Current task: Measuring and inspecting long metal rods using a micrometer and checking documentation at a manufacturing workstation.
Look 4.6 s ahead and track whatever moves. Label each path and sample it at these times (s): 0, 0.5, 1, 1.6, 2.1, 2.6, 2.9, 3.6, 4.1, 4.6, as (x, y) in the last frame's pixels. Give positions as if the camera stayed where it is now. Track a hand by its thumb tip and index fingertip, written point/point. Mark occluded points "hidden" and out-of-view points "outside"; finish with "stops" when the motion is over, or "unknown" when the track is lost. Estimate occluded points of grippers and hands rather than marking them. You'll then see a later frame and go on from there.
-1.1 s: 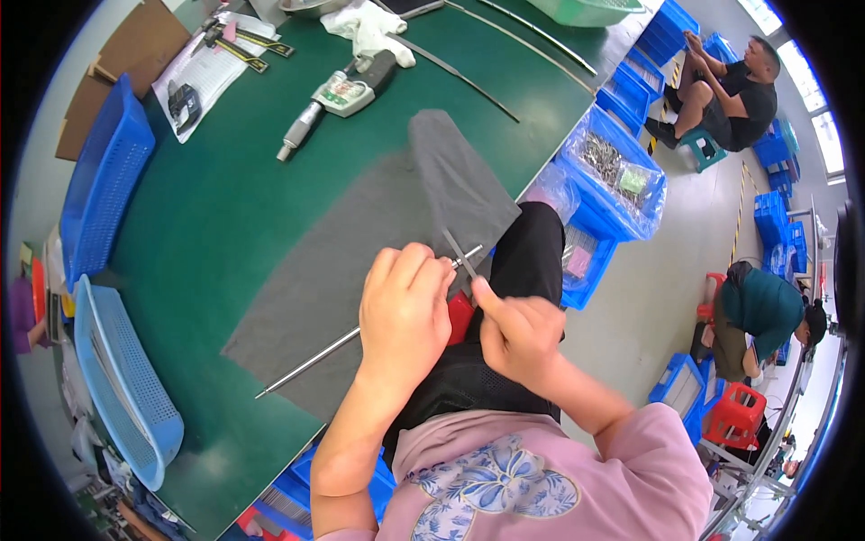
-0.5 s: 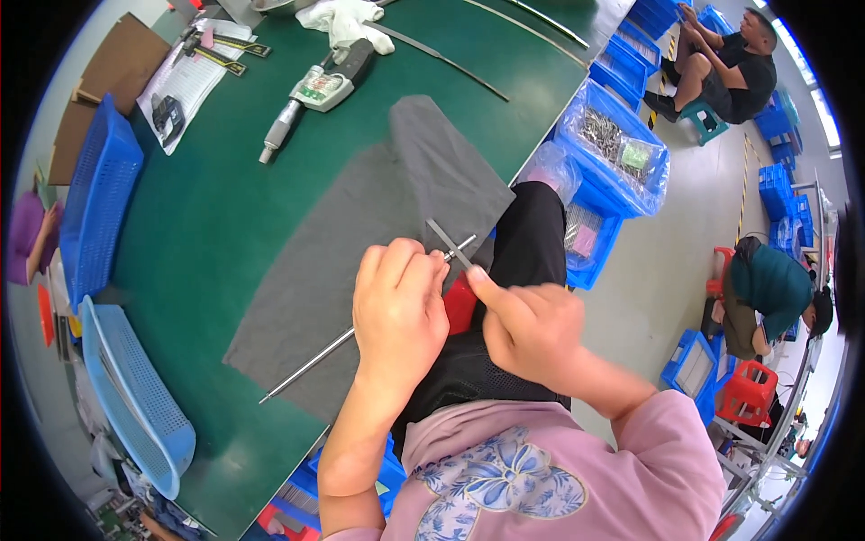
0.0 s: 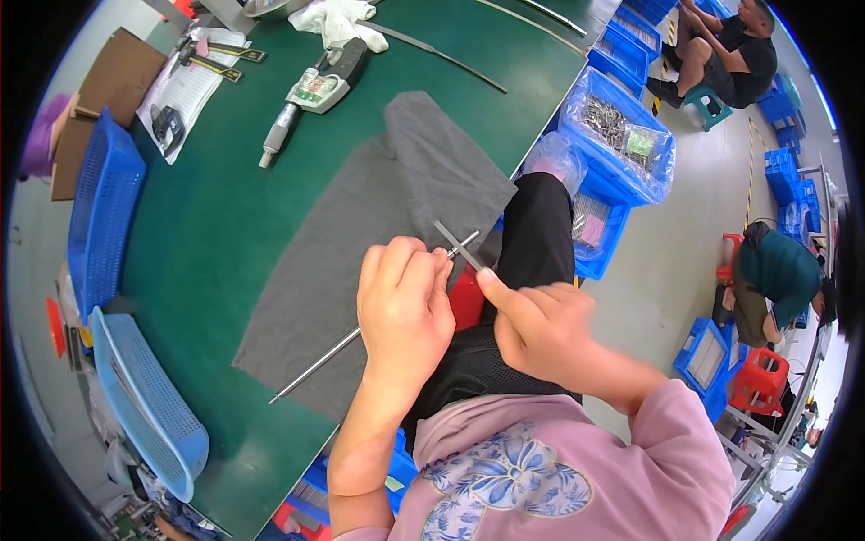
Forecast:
long silver metal rod: (359, 331) (360, 328) (361, 328) (362, 330) (373, 324) (388, 276) (388, 249) (390, 249) (392, 267) (358, 324)
small flat metal file: (464, 252) (499, 242) (469, 261) (449, 235) (468, 234) (474, 223) (477, 217) (487, 201) (469, 225) (453, 249)
left hand: (443, 265)/(441, 266) (441, 263)/(436, 265) (440, 262)/(435, 265) (441, 265)/(438, 263) (451, 256)/(447, 262) (492, 234)/(477, 226) (487, 196)/(477, 192) (485, 205)/(470, 201) (484, 226)/(471, 220) (439, 256)/(437, 256)
right hand: (513, 301)/(486, 274) (541, 294)/(519, 268) (521, 311)/(497, 279) (493, 294)/(471, 262) (499, 285)/(481, 259) (512, 244)/(504, 226) (507, 238)/(496, 218) (509, 236)/(495, 216) (516, 240)/(506, 215) (484, 289)/(469, 257)

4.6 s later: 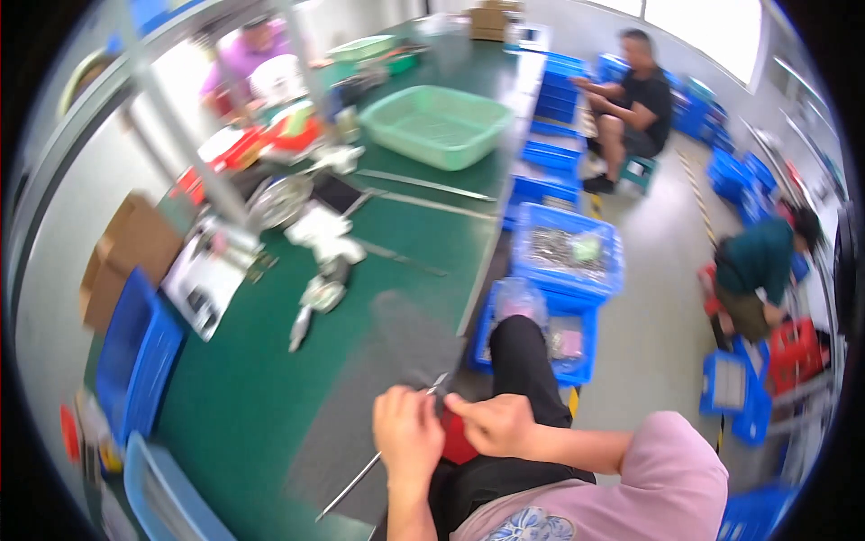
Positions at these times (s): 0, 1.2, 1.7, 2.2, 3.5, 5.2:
small flat metal file: (439, 394) (444, 388) (435, 384) hidden (442, 393) (424, 380)
right hand: (471, 418)/(451, 396) (483, 421)/(457, 399) (476, 411)/(452, 395) (483, 399)/(458, 388) (482, 425)/(458, 405) (472, 410)/(445, 393)

